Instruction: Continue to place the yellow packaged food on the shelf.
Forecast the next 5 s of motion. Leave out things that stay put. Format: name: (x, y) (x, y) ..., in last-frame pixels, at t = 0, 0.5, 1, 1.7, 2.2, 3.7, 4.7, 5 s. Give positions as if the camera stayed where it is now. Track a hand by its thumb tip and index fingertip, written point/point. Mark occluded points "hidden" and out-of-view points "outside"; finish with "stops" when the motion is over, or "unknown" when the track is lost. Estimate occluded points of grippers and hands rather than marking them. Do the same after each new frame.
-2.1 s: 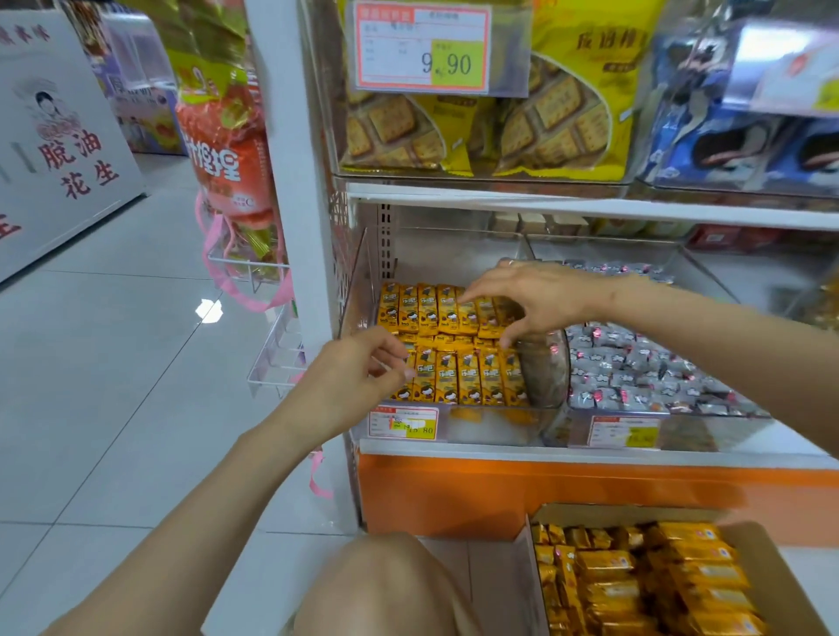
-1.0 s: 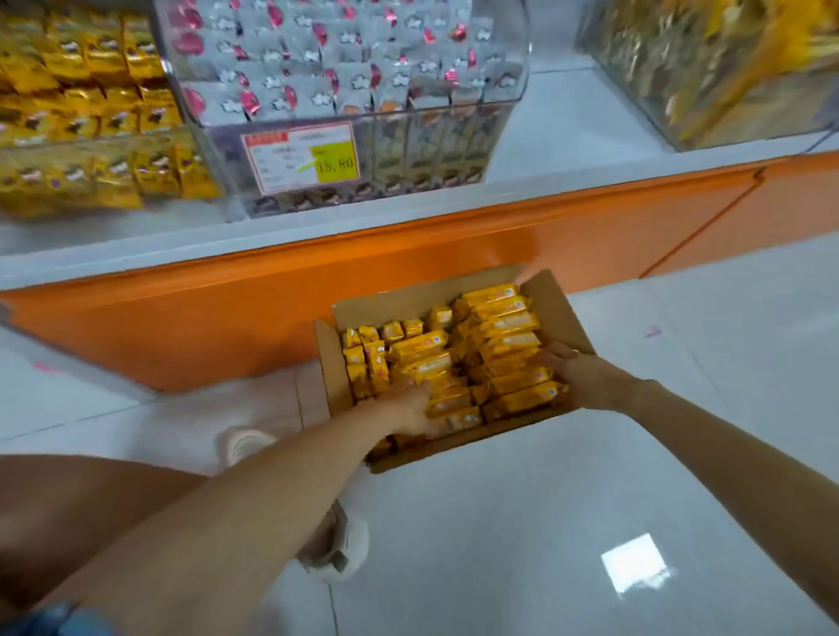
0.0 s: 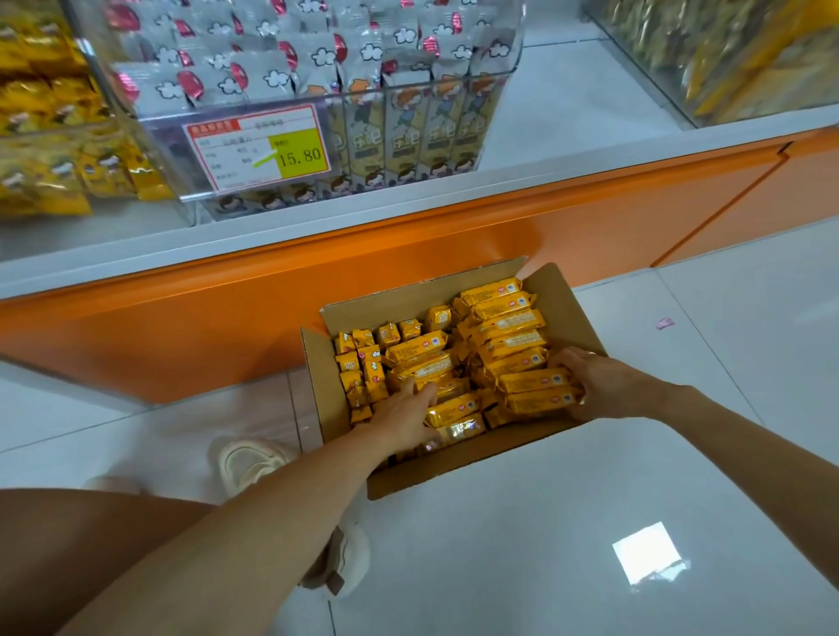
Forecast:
small bunch of yellow snack packs: (455, 420) (452, 414) (368, 368) outside outside outside stops
stack of yellow snack packs: (537, 391) (535, 376) (497, 305) hidden outside outside hidden hidden
left hand: (440, 432)/(433, 401) (442, 422)/(434, 397) (330, 366)/(329, 329) outside outside outside outside outside
right hand: (565, 413)/(547, 366) (561, 407)/(556, 363) (527, 338)/(526, 258) outside outside (9, 92)/outside outside outside

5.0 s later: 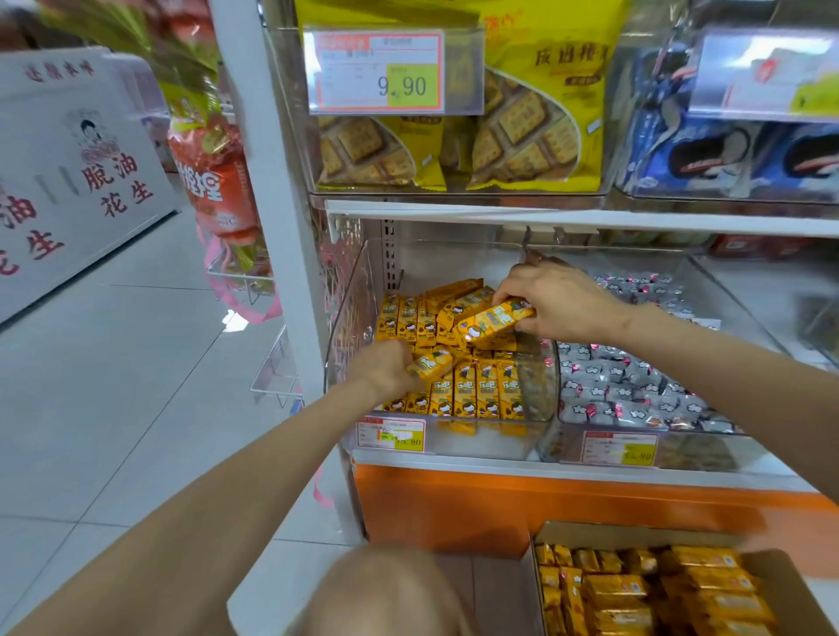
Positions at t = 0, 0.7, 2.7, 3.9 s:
yellow snack pack: (493, 321) (467, 375) hidden hidden
yellow snack pack: (430, 366) (382, 364) hidden hidden
left hand: (424, 379)/(406, 373) (382, 379)/(357, 379) (345, 385)/(337, 373) (444, 344)/(432, 330)
right hand: (509, 323)/(491, 299) (482, 378)/(451, 357) (425, 385)/(380, 345) (505, 296)/(487, 299)

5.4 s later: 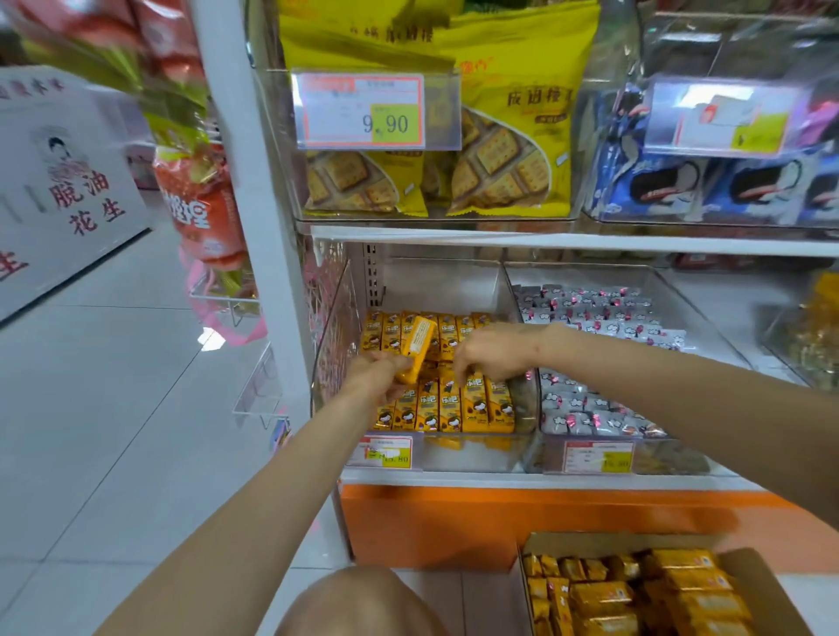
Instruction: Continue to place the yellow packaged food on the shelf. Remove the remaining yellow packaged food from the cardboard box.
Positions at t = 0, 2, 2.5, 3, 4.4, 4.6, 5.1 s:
pair of yellow snack packs: hidden hidden hidden hidden (578, 606) (578, 609) (591, 616)
left hand: (411, 361)/(403, 358) (428, 366)/(430, 360) unknown
right hand: (475, 375)/(463, 379) (474, 366)/(445, 357) outside/(647, 603) outside/(610, 606) outside/(610, 604) outside/(610, 603) outside/(629, 613)

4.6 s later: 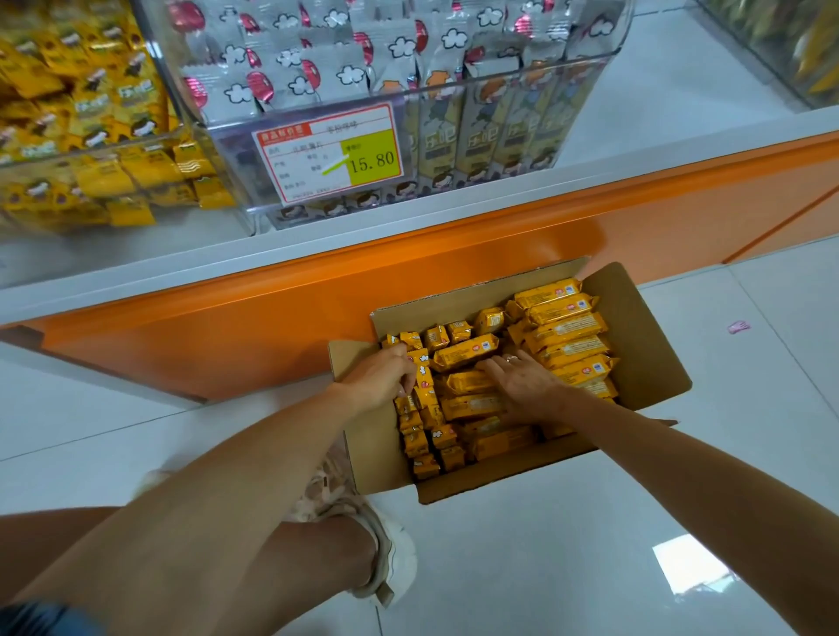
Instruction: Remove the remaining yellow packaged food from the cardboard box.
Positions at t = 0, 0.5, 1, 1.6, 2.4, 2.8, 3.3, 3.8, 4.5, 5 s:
pair of yellow snack packs: (418, 376) (406, 385) (357, 422) hidden outside outside stops
stack of yellow snack packs: (472, 395) (481, 395) (512, 349) (424, 98) outside outside (44, 82) (62, 73) hidden hidden
left hand: (402, 386)/(408, 392) (399, 375)/(404, 381) (316, 320)/(344, 328) outside (44, 25)/outside outside (19, 156)/outside (20, 118)/outside outside (0, 147)/outside
right hand: (482, 416)/(473, 357) (492, 430)/(484, 362) (527, 408)/(517, 291) (468, 274)/outside (282, 108)/outside (11, 19)/outside (112, 108)/(29, 23) (106, 44)/(48, 9) (151, 36)/(88, 25) (147, 57)/(92, 44)

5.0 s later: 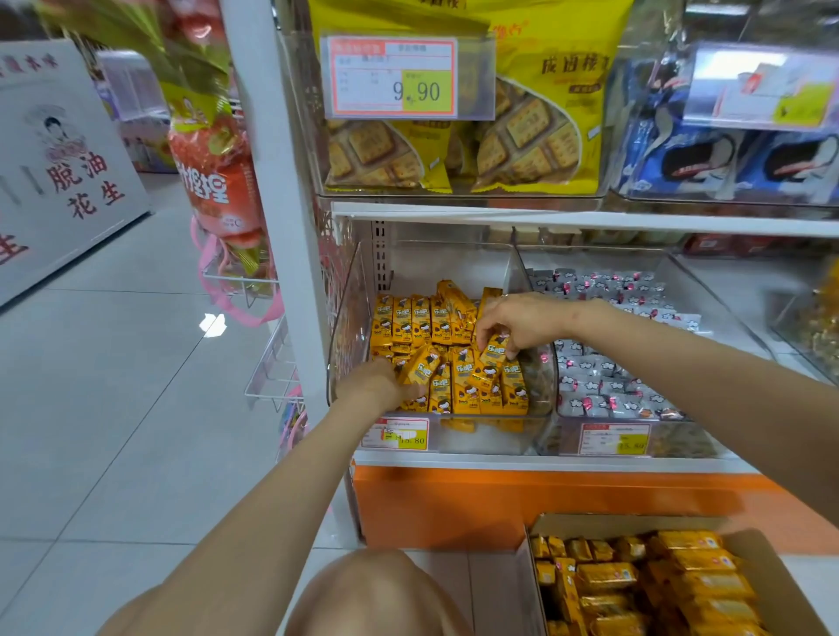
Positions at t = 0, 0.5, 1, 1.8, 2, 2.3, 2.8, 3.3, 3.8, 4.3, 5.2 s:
yellow snack pack: (490, 357) (489, 357) (443, 351) hidden hidden hidden hidden hidden hidden hidden hidden
yellow snack pack: hidden hidden hidden (484, 324) (486, 317) (483, 320) (469, 296) (480, 333) (397, 359) (399, 372) hidden
yellow snack pack: hidden hidden hidden (453, 299) (453, 299) (453, 299) (453, 299) (453, 299) (454, 307) (457, 317) (470, 348)
left hand: (425, 383)/(391, 396) (452, 393)/(419, 384) (414, 381)/(394, 346) (429, 415)/(417, 351) (432, 418)/(420, 354) (429, 400)/(413, 352) (441, 355)/(434, 327) (472, 364)/(454, 335) (406, 369)/(380, 369) (416, 389)/(388, 392) (469, 381)/(457, 349)
right hand: (503, 358)/(476, 346) (501, 360)/(476, 347) (452, 345)/(428, 333) (495, 344)/(478, 322) (503, 325)/(487, 308) (502, 321)/(476, 315) (483, 306)/(467, 281) (501, 355)/(486, 321) (476, 311)/(447, 297) (471, 305)/(440, 312) (488, 351)/(464, 318)

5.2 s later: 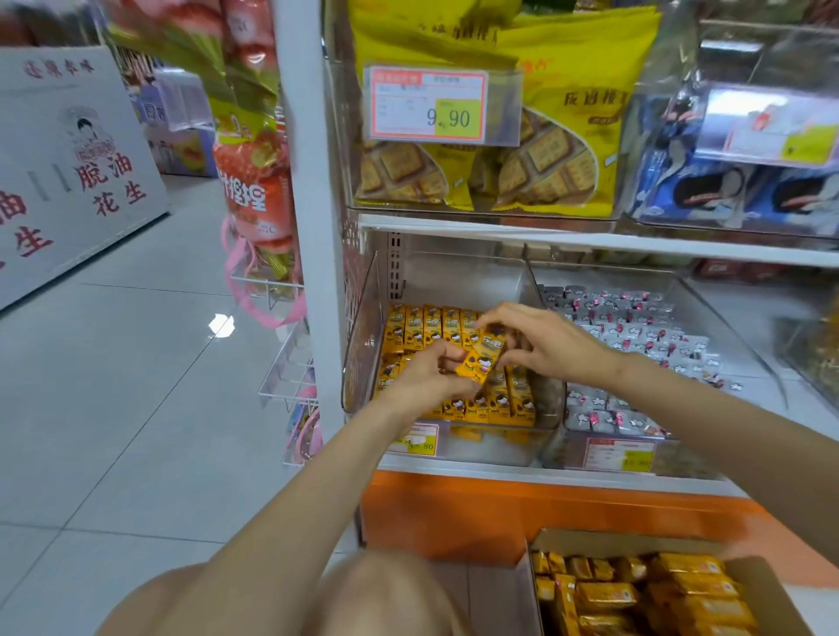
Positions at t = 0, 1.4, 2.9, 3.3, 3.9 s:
left hand: (479, 390)/(469, 359) (422, 390)/(433, 391) (394, 396)/(407, 392) (358, 413)/(369, 410) (369, 413)/(382, 410)
right hand: (499, 363)/(477, 329) (521, 356)/(496, 351) (516, 417)/(490, 416) (421, 396)/(376, 356) (441, 407)/(394, 344)

